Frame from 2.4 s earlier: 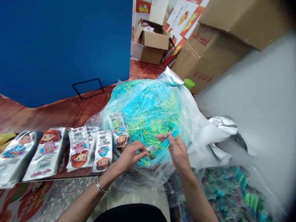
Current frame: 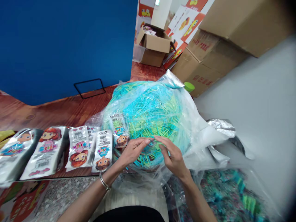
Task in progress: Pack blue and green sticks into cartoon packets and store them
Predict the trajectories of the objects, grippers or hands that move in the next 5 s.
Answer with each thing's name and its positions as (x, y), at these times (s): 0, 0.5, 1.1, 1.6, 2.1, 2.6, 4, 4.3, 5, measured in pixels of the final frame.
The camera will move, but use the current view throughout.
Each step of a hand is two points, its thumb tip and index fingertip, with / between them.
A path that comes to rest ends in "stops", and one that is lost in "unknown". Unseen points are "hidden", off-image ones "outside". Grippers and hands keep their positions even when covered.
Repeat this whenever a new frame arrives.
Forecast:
cartoon packet with brown-haired character: (147, 153) (140, 152) (118, 132) (121, 130) stops
cartoon packet with brown-haired character: (103, 151) (103, 151) (103, 151) (103, 151) (102, 151) (101, 151) (148, 158) (147, 163) (138, 150)
bunch of blue sticks: (148, 151) (141, 151) (118, 130) (121, 129) stops
left hand: (149, 141)/(155, 142) (141, 140)/(146, 142) (99, 143)/(93, 139) (107, 143)/(97, 137) (97, 141)/(98, 140) (93, 139)/(91, 140) (151, 155)/(154, 159) (148, 159)/(151, 162) (137, 141)/(139, 143)
right hand: (160, 148)/(153, 139) (149, 144)/(148, 134) (118, 122)/(120, 123) (135, 129)/(137, 120) (161, 145)/(159, 140) (157, 141)/(154, 136) (149, 157)/(144, 152) (146, 157)/(145, 146) (154, 150)/(150, 149)

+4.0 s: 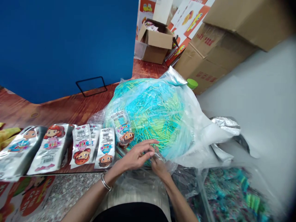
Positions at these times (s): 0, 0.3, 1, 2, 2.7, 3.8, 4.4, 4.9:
cartoon packet with brown-haired character: (150, 155) (149, 161) (139, 147) (139, 151) (140, 164) (144, 153) (148, 151) (150, 151)
bunch of green sticks: (155, 151) (153, 151) (158, 149) (158, 146) (157, 146) (158, 152) (171, 138) (166, 139)
left hand: (153, 153)/(156, 157) (150, 156)/(153, 160) (139, 139)/(141, 141) (142, 138)/(142, 139) (152, 158)/(157, 161) (152, 139)/(150, 145) (156, 148)/(154, 146) (158, 147)/(158, 147)
right hand: (151, 154)/(145, 150) (148, 155)/(147, 144) (156, 148)/(152, 147) (159, 143)/(159, 140) (157, 141)/(155, 141) (155, 152)/(152, 151) (169, 133)/(164, 133) (164, 138)/(157, 135)

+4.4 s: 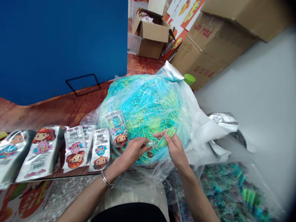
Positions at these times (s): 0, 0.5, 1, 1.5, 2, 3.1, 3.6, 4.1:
cartoon packet with brown-haired character: (144, 151) (146, 151) (145, 150) (145, 151) (118, 140) (115, 129) stops
cartoon packet with brown-haired character: (100, 150) (100, 150) (100, 150) (100, 150) (100, 150) (99, 150) (97, 150) (60, 152)
bunch of green sticks: (167, 136) (162, 138) (150, 146) (146, 150) (119, 138) (115, 126) stops
left hand: (152, 148)/(150, 145) (153, 146)/(154, 147) (150, 139)/(150, 147) (148, 141)/(152, 144) (97, 132)/(99, 126) (93, 136)/(93, 138) (85, 135)/(83, 134) (44, 142)/(45, 137)
right hand: (164, 133)/(160, 132) (160, 138)/(153, 135) (161, 147)/(155, 139) (157, 145)/(152, 142) (123, 136)/(122, 134) (158, 139)/(157, 133) (163, 138)/(159, 139) (162, 130)/(160, 131)

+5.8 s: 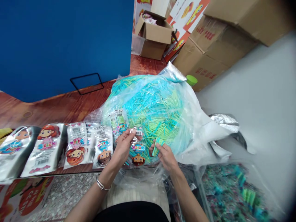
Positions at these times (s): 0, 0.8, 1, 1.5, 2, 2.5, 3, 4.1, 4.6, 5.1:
cartoon packet with brown-haired character: (137, 147) (141, 157) (142, 160) (140, 160) (142, 156) (144, 156) (144, 154) (127, 133) (118, 128) (120, 127)
bunch of green and blue sticks: (157, 147) (158, 146) (158, 145) (160, 144) (161, 133) (156, 135) (154, 138) (127, 129) (118, 125) (120, 124)
left hand: (138, 130)/(137, 133) (144, 138)/(146, 137) (148, 140)/(151, 140) (149, 143)/(146, 148) (154, 150)/(151, 147) (153, 146)/(150, 146) (150, 139)/(153, 142) (102, 130)/(100, 125) (106, 135)/(89, 128) (101, 134)/(91, 125)
right hand: (156, 143)/(154, 142) (158, 141)/(153, 139) (155, 143)/(152, 143) (158, 144)/(155, 145) (159, 131)/(155, 133) (156, 130)/(151, 131) (159, 141)/(160, 129) (129, 129)/(129, 127) (126, 122)/(128, 114) (164, 141)/(163, 139)

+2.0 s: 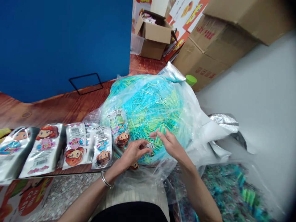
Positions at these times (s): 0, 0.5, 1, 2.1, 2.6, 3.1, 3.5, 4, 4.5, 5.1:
cartoon packet with brown-haired character: (141, 157) (143, 157) (143, 155) (126, 133) (117, 129) (119, 127) stops
cartoon packet with brown-haired character: (103, 148) (103, 148) (103, 148) (103, 148) (103, 148) (100, 149) (96, 149) (88, 148) (103, 158) (115, 160)
bunch of green and blue sticks: (160, 134) (155, 135) (153, 139) (126, 129) (117, 125) stops
left hand: (153, 150)/(150, 147) (151, 146)/(149, 146) (148, 139)/(152, 142) (101, 131)/(99, 125) (105, 135)/(88, 128) (99, 134)/(90, 125) (92, 132)/(88, 131) (78, 133)/(75, 130) (102, 136)/(99, 134) (114, 140)/(112, 136)
right hand: (157, 132)/(153, 133) (154, 131)/(150, 131) (158, 141)/(159, 129) (127, 129)/(128, 127) (125, 123)/(127, 114) (163, 141)/(162, 139) (166, 141)/(165, 142) (165, 140)/(162, 140) (165, 140)/(163, 141) (167, 138)/(163, 138)

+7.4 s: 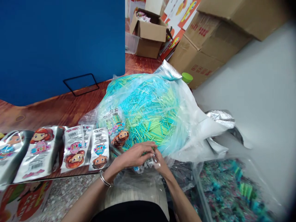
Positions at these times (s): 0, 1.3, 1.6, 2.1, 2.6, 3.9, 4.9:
cartoon packet with brown-haired character: (147, 162) (141, 150) (140, 151) (147, 151) (146, 149) (139, 151) (118, 127)
bunch of green sticks: (154, 152) (152, 152) (153, 152) (158, 135) (157, 138) (140, 148) (117, 124)
left hand: (154, 155)/(158, 159) (144, 139)/(147, 144) (144, 142)/(142, 145) (152, 154)/(149, 152) (146, 143)/(150, 137) (131, 140)/(137, 137) (75, 138)/(62, 133)
right hand: (147, 155)/(144, 147) (150, 153)/(146, 151) (149, 154)/(145, 153) (153, 129)/(151, 132) (152, 138)/(148, 133) (137, 153)/(135, 144) (136, 129)/(134, 123)

